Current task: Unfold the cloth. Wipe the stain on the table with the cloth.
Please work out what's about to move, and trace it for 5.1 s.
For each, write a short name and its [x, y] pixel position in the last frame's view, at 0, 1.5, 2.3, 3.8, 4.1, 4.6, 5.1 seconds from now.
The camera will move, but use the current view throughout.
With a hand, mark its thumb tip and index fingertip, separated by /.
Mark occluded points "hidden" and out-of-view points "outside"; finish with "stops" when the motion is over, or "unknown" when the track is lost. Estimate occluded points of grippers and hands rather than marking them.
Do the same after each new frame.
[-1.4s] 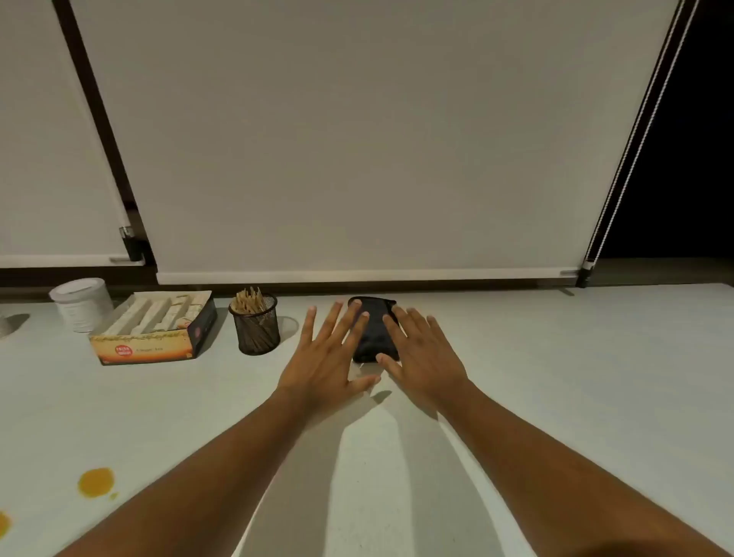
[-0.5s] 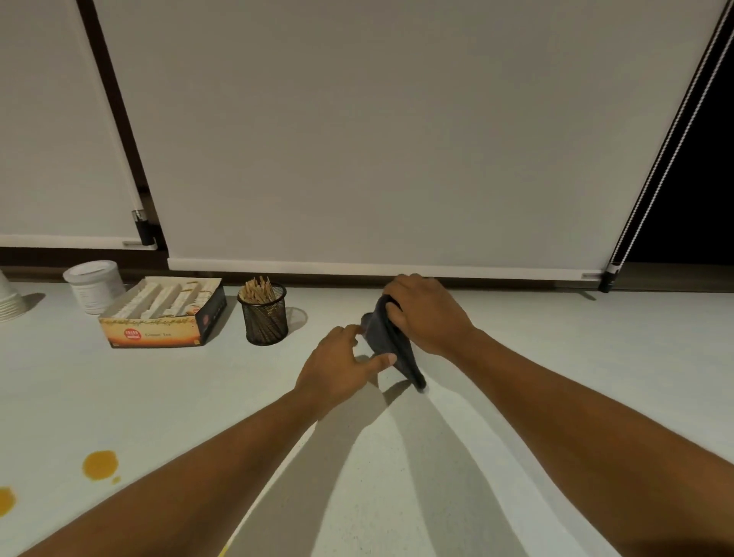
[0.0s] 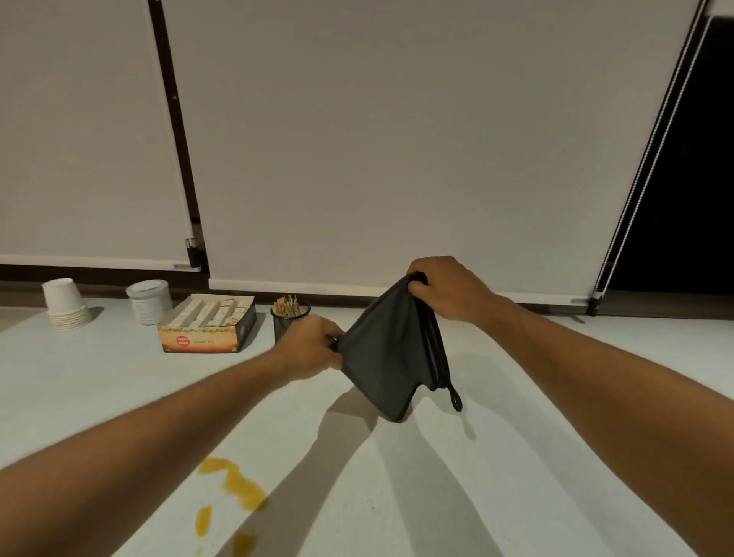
dark blue cloth: [393, 348] [371, 490] [339, 551] outside outside [106, 527] [206, 528]
left hand: [339, 365]/[344, 350] [361, 481]/[355, 439] [95, 525]/[125, 465] outside outside outside outside
right hand: [414, 280]/[409, 285] [370, 459]/[389, 425] [273, 537]/[308, 468] outside/[136, 499] outside [50, 517]/[115, 458] [171, 515]/[213, 459]

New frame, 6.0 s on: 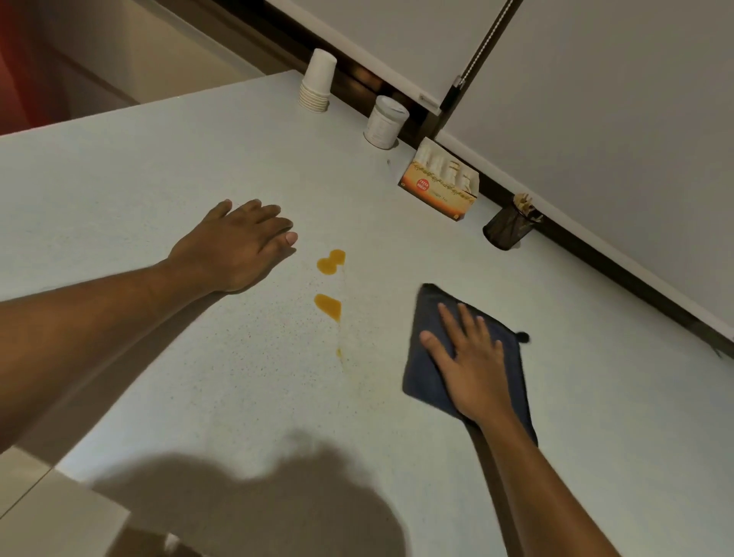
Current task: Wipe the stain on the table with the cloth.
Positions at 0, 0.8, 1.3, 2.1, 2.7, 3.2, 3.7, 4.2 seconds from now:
dark blue cloth: [468, 358] [423, 303] [375, 400] [371, 300] [486, 304] [403, 256] [460, 311] [464, 320]
left hand: [288, 235]/[286, 226] [282, 229]/[287, 223] [279, 225]/[272, 206] [278, 229]/[278, 208] [271, 228]/[271, 209] stops
right hand: [429, 334]/[442, 303] [383, 279]/[403, 257] [318, 383]/[341, 323] [322, 278]/[345, 247] [455, 272]/[478, 270] [366, 246]/[373, 222] [434, 273]/[467, 276] [432, 298]/[445, 277]

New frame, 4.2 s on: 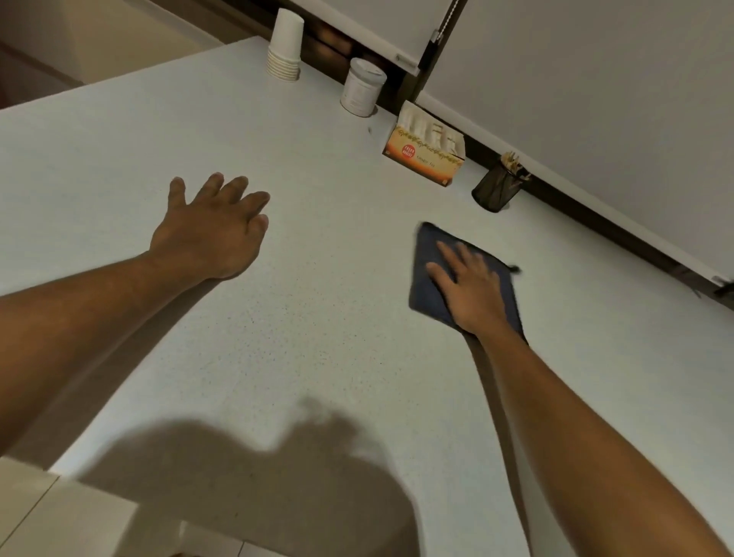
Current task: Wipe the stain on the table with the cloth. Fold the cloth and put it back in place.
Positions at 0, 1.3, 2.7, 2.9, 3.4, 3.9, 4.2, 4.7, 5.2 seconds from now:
dark blue cloth: [464, 285] [450, 423] [382, 362] [376, 321] [414, 231] [387, 336] [382, 344] [381, 347] [404, 323]
left hand: [259, 211]/[260, 188] [257, 212]/[260, 190] [260, 205]/[254, 186] [263, 206]/[255, 186] [267, 206]/[257, 188] [268, 209]/[261, 187] [315, 276]/[319, 267] [286, 391]/[298, 383] [334, 308]/[347, 306]
right hand: [431, 266]/[441, 244] [393, 432]/[403, 359] [331, 399]/[323, 320] [330, 344]/[316, 280] [372, 212]/[390, 195] [324, 319]/[354, 275] [367, 323]/[374, 300] [438, 443]/[417, 404] [486, 397]/[476, 378]

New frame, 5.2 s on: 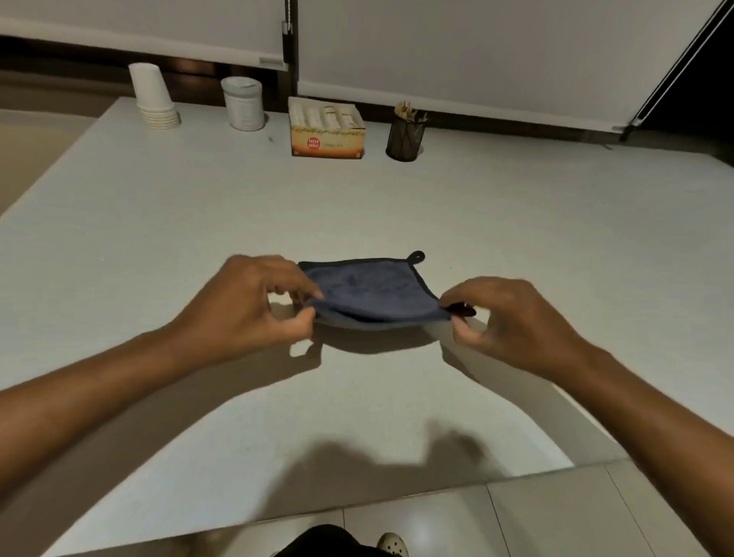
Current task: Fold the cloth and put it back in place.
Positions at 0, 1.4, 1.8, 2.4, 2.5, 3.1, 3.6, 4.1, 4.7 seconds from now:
dark blue cloth: [372, 294] [389, 362] [395, 366] [449, 332] [471, 312] [541, 213] [504, 153] [484, 155] [485, 150]
left hand: [311, 310]/[320, 304] [315, 409]/[325, 400] [380, 338]/[356, 348] [455, 318]/[455, 311] [481, 295]/[477, 284] [564, 190]/[537, 177] [503, 165]/[489, 136] [482, 157]/[474, 150] [481, 155]/[476, 139]
right hand: [460, 318]/[445, 307] [464, 375]/[455, 371] [416, 323]/[409, 302] [475, 293]/[468, 265] [508, 256]/[503, 219] [548, 188]/[535, 178] [506, 133]/[502, 130] [486, 147]/[489, 130] [490, 149]/[484, 142]

